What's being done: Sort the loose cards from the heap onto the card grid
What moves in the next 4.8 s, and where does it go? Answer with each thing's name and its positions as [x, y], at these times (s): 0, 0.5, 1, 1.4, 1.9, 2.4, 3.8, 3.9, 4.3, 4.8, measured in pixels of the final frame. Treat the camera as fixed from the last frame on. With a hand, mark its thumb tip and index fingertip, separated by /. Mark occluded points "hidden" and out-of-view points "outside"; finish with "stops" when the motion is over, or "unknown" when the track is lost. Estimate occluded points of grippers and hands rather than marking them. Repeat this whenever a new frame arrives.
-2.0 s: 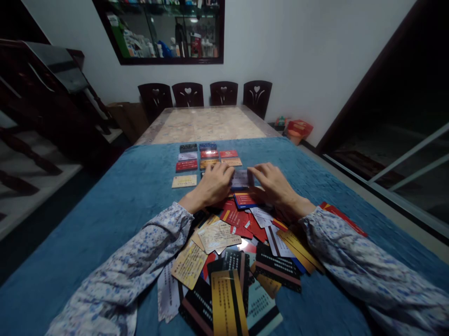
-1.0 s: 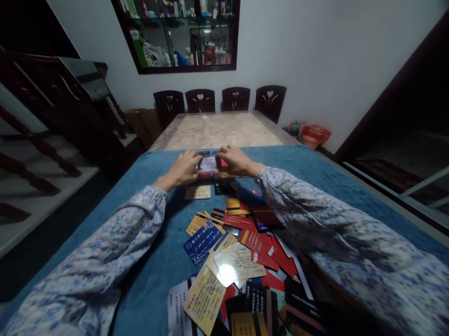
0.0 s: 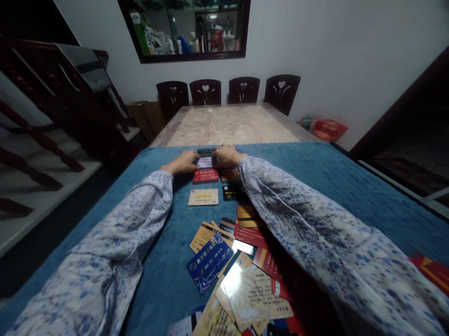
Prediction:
left hand: [198, 168]/[200, 164] [197, 169]/[199, 166] [198, 169]/[202, 162] [196, 162]/[199, 161] [203, 160]/[205, 165] [230, 182]/[234, 187] [282, 244]/[275, 234] [281, 247]/[274, 236] [283, 246]/[274, 241] [274, 243]/[270, 245]
right hand: [216, 167]/[215, 163] [216, 167]/[215, 163] [216, 166]/[215, 162] [218, 163]/[217, 158] [237, 156]/[235, 160] [269, 175]/[268, 180] [296, 237]/[286, 224] [296, 235]/[286, 225] [299, 242]/[292, 234] [296, 242]/[289, 234]

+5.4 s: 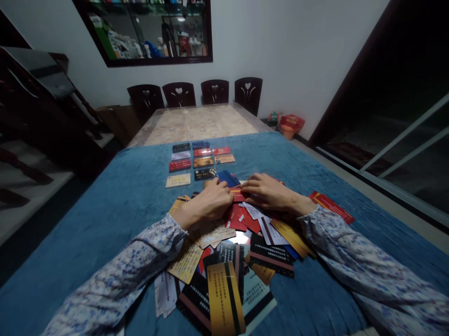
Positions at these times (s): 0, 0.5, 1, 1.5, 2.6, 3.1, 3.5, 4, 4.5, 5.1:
red card with pale lettering: [238, 194] [237, 192] [236, 192] [236, 193] [236, 186] [234, 180] [234, 179] [228, 180] [229, 183] [229, 185]
left hand: [227, 201]/[227, 205] [229, 202]/[228, 200] [229, 198]/[227, 200] [231, 200]/[228, 202] [218, 190]/[227, 193] [222, 186]/[227, 189] [218, 183]/[226, 182] [219, 182]/[223, 181] [219, 187]/[226, 183] [219, 191]/[225, 183]
right hand: [244, 201]/[240, 196] [245, 198]/[238, 194] [241, 201]/[239, 196] [238, 199]/[241, 198] [245, 187]/[239, 184] [245, 178]/[244, 179] [236, 173]/[232, 172] [225, 178]/[225, 176] [235, 184]/[230, 181] [239, 188]/[229, 177]

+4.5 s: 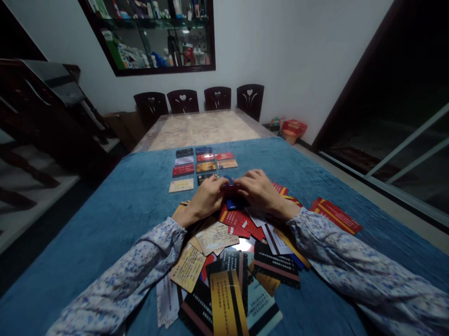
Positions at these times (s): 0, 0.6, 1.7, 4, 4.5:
red card with pale lettering: [232, 189] [232, 190] [230, 183] [183, 170] [182, 169]
left hand: [222, 192]/[229, 188] [222, 196]/[228, 188] [219, 189]/[221, 175] [175, 178]/[179, 176] [175, 178]/[180, 173]
right hand: [238, 189]/[233, 186] [242, 194]/[232, 183] [240, 188]/[234, 173] [194, 176]/[192, 169] [194, 176]/[191, 169]

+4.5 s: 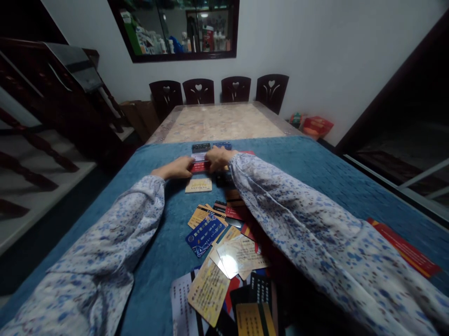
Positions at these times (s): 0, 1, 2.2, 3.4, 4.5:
left hand: [190, 175]/[195, 169] [225, 180]/[233, 178] [241, 195]/[244, 195] [238, 197]/[238, 199] [233, 183]/[238, 187]
right hand: [210, 173]/[208, 165] [260, 176]/[252, 171] [249, 196]/[247, 188] [263, 195]/[253, 192] [266, 183]/[257, 183]

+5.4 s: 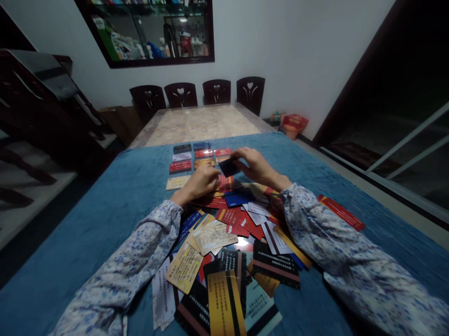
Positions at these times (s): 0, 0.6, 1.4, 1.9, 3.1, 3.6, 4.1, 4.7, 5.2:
dark blue card: [229, 167] [226, 174] [225, 175] [225, 174] [225, 169] [217, 157] [206, 144] [201, 141] [201, 144]
left hand: [216, 178]/[220, 180] [221, 177]/[227, 170] [214, 178]/[221, 174] [214, 181]/[220, 171] [212, 179]/[219, 164] [206, 167]/[211, 152] [198, 154]/[200, 144] [195, 150]/[196, 143] [195, 151]/[197, 146]
right hand: [233, 162]/[228, 160] [225, 172]/[223, 168] [236, 174]/[229, 171] [236, 178]/[227, 166] [233, 176]/[227, 163] [226, 164]/[221, 152] [216, 151]/[211, 142] [210, 146]/[207, 141] [209, 148]/[207, 144]

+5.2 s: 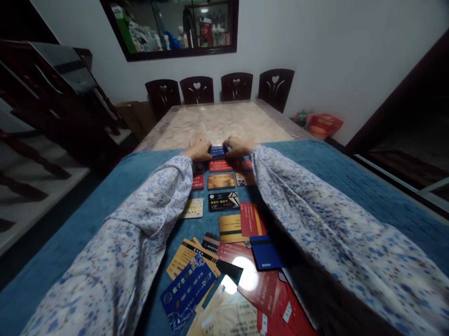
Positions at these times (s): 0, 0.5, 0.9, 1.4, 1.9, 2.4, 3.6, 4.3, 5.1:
left hand: [210, 158]/[212, 152] [212, 161]/[213, 154] [212, 161]/[213, 155] [211, 161]/[214, 154] [207, 157]/[214, 148] [221, 174]/[227, 168] [237, 229]/[239, 227] [240, 233]/[235, 229] [235, 225]/[230, 236]
right hand: [227, 156]/[224, 150] [227, 158]/[225, 151] [228, 158]/[224, 154] [228, 158]/[223, 151] [235, 155]/[227, 144] [247, 169]/[238, 166] [261, 213]/[247, 209] [257, 218]/[245, 210] [258, 214]/[248, 214]

